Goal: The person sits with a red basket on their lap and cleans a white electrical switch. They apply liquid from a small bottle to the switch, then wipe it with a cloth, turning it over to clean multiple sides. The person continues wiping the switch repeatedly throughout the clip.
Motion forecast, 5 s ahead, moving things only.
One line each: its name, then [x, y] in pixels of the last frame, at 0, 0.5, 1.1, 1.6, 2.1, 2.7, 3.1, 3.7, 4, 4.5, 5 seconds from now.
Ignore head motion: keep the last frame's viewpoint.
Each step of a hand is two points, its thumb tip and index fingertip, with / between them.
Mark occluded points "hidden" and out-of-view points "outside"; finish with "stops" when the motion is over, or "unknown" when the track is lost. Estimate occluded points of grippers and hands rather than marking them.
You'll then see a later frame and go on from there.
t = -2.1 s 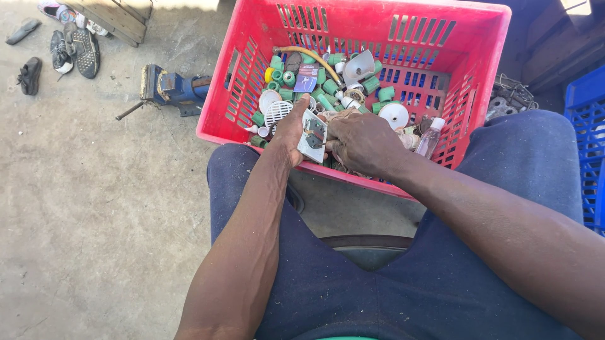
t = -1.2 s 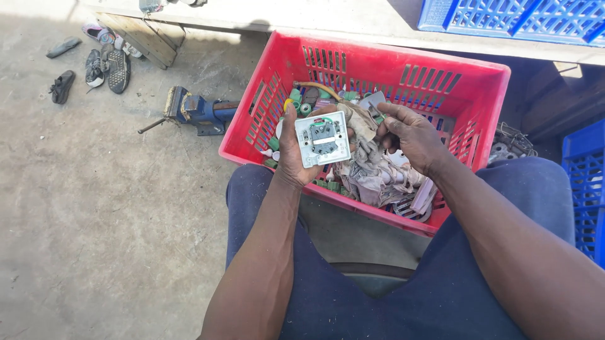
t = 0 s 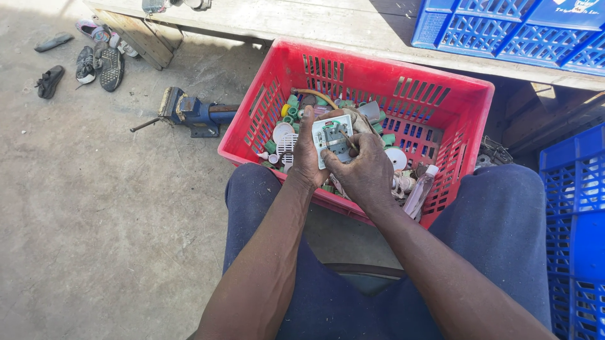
white electrical switch: [334, 140] [327, 140] [334, 149] [332, 149] [319, 138] [312, 139] [321, 145] [334, 160] [326, 151] [323, 149] [320, 148]
dirty beige cloth: [357, 123] [357, 123] [368, 164] [373, 153] [358, 161] [361, 163] [357, 164] [371, 168] [362, 162] [354, 155] [354, 155]
thin metal pick: [349, 142] [337, 142] [376, 130] hidden hidden hidden hidden [372, 127] [381, 126] [367, 145] hidden
left hand: [306, 110]/[341, 110] [299, 107]/[337, 108] [304, 115]/[337, 126] [308, 116]/[338, 125] [295, 116]/[319, 121] [266, 110]/[305, 114] [282, 113]/[320, 121] [316, 118]/[350, 128] [307, 115]/[334, 125] [300, 113]/[327, 121] [297, 112]/[326, 120]
right hand: [324, 149]/[350, 143] [332, 149]/[348, 146] [363, 142]/[364, 124] [383, 124]/[382, 121] [316, 172]/[324, 172] [370, 134]/[375, 133] [361, 136]/[366, 130] [366, 127]/[364, 120] [370, 139]/[369, 121] [382, 150]/[374, 149] [374, 145]/[370, 151]

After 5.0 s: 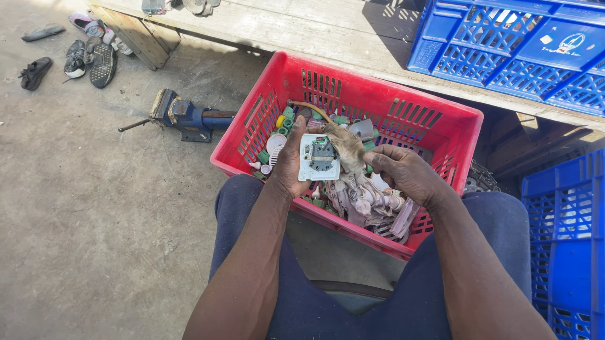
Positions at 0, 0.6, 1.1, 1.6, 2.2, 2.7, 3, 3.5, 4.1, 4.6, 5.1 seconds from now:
white electrical switch: [320, 157] [326, 159] [332, 164] [328, 165] [331, 173] [325, 184] [327, 187] [328, 173] [328, 165] [331, 167] [333, 169]
dirty beige cloth: [352, 165] [356, 178] [349, 194] [340, 191] [356, 195] [357, 198] [356, 199] [354, 198] [359, 186] [373, 194] [356, 193]
thin metal pick: hidden hidden hidden hidden [349, 160] [350, 163] [351, 165] [350, 161] [366, 149] [362, 157] [359, 159]
left hand: [299, 120]/[326, 130] [299, 121]/[336, 133] [322, 126]/[347, 132] [315, 128]/[341, 136] [330, 136]/[346, 147] [340, 139]/[351, 159] [352, 148]/[357, 156] [327, 138]/[336, 150] [322, 128]/[343, 140] [327, 129]/[350, 145] [331, 134]/[340, 146]
right hand: [372, 157]/[368, 163] [355, 153]/[357, 149] [351, 157]/[343, 151] [336, 160]/[329, 158] [352, 162]/[346, 161] [348, 166]/[343, 165] [353, 167]/[348, 167] [344, 163]/[342, 161] [361, 153]/[360, 148] [360, 161]/[357, 156] [359, 162]/[357, 162]

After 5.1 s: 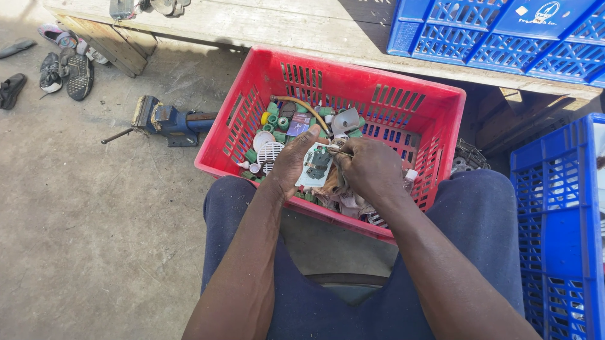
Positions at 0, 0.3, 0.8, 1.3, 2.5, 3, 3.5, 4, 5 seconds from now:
white electrical switch: [316, 165] [316, 164] [314, 165] [309, 153] [303, 152] [299, 149] [301, 147] [305, 148] [295, 142]
dirty beige cloth: [340, 187] [338, 190] [344, 187] [332, 190] [324, 187] [318, 191] [315, 189] [313, 188] [324, 197]
thin metal pick: [340, 153] [339, 149] [342, 154] [336, 151] [325, 165] [322, 167] [319, 169] hidden hidden
left hand: [309, 130]/[320, 141] [320, 125]/[331, 138] [313, 126]/[326, 141] [287, 116]/[315, 125] [283, 122]/[300, 127] [272, 124]/[295, 122] [273, 118]/[300, 117] [271, 119]/[308, 121] [255, 131]/[290, 123]
right hand: [341, 156]/[339, 155] [339, 153]/[337, 150] [345, 158]/[341, 152] [334, 155]/[330, 150] [327, 173]/[323, 167] [317, 177]/[311, 175] [318, 170]/[312, 166] [316, 171]/[312, 172] [308, 169]/[300, 164]

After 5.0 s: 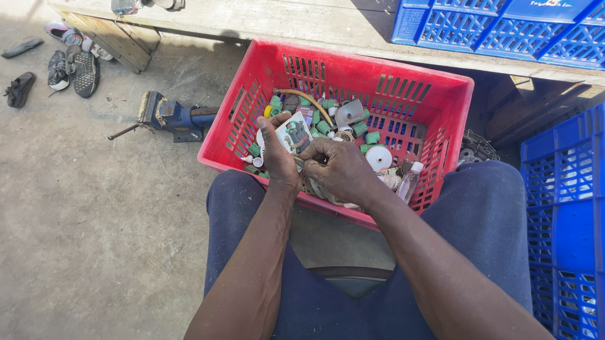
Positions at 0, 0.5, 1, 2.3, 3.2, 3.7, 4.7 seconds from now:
white electrical switch: [295, 136] [304, 142] [297, 140] [287, 136] [310, 148] [303, 142] [306, 151]
dirty beige cloth: [324, 192] [336, 195] [326, 197] [328, 192] [334, 197] [332, 185] [356, 160]
thin metal pick: hidden [317, 171] [312, 172] hidden hidden [327, 154] hidden
left hand: [254, 126]/[289, 117] [258, 118]/[300, 116] [254, 117]/[296, 114] [255, 121]/[275, 105] [295, 126]/[302, 110] [282, 121]/[296, 107] [270, 116]/[312, 107]
right hand: [308, 164]/[300, 159] [323, 172]/[315, 170] [313, 173]/[307, 169] [314, 173]/[308, 166] [323, 179]/[319, 174] [333, 160]/[329, 154] [376, 126]/[372, 120]

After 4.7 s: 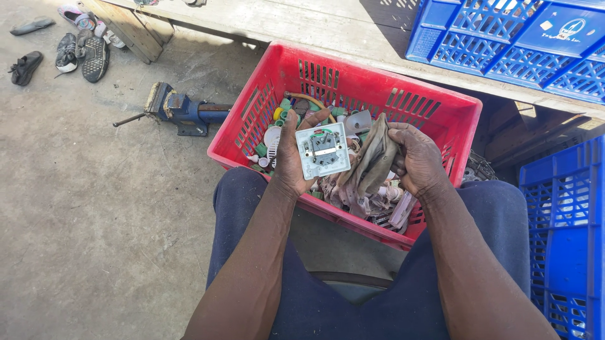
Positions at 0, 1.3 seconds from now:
dirty beige cloth: [369, 165] [364, 181]
right hand: [391, 134]/[387, 128] [376, 141]/[365, 145]

